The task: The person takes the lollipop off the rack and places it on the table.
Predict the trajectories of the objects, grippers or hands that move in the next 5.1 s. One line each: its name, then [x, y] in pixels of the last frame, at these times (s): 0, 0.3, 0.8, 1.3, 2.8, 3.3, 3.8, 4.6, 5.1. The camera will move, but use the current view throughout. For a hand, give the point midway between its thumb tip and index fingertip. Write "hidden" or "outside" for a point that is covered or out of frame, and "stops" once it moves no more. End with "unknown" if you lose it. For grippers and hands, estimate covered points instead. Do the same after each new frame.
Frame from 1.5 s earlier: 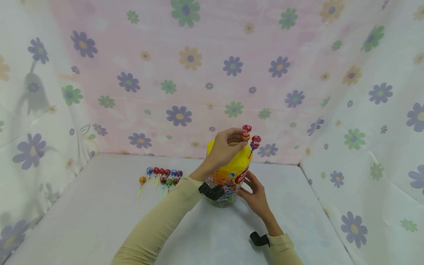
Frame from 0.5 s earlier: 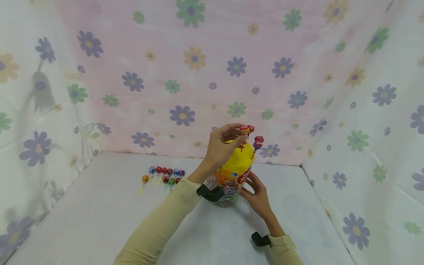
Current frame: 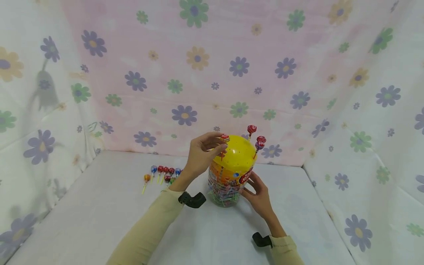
red and orange lollipop: [224, 141] [203, 147] [170, 164] [161, 180] hidden [161, 182] stops
red lollipop with yellow stick: [252, 131] [252, 131] [252, 131] [252, 131] [252, 131] [252, 131] [252, 131] [252, 125] [243, 126]
left hand: [220, 142] [198, 147] [167, 164] [154, 180] [169, 160] [229, 146] [244, 131] [252, 127] [240, 125]

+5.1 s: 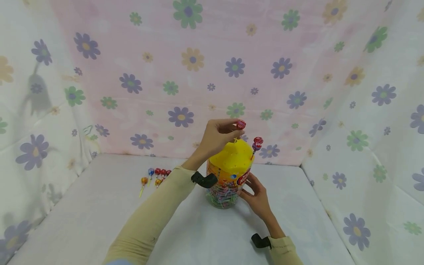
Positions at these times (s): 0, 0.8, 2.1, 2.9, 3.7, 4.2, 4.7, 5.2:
red lollipop with yellow stick: [240, 127] [187, 142] [150, 181] [151, 182] stops
left hand: [237, 126] [185, 141] [147, 180] [148, 182] [149, 178] [189, 157] [249, 149] [254, 148]

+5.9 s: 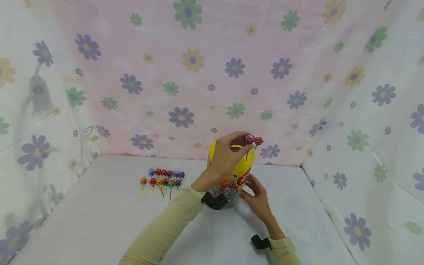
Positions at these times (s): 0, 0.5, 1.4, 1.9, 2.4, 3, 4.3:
purple lollipop with red stick: [249, 141] [183, 153] [189, 175] stops
left hand: [246, 140] [181, 151] [187, 175] [187, 177] [187, 173] [214, 144] [256, 137]

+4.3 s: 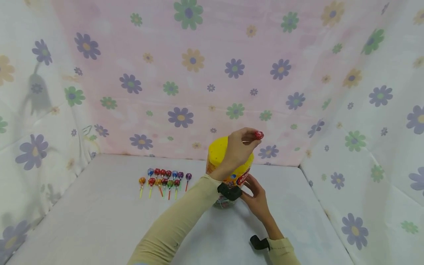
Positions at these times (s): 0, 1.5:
red lollipop with green stick: [258, 136] [183, 182]
left hand: [256, 137] [178, 182]

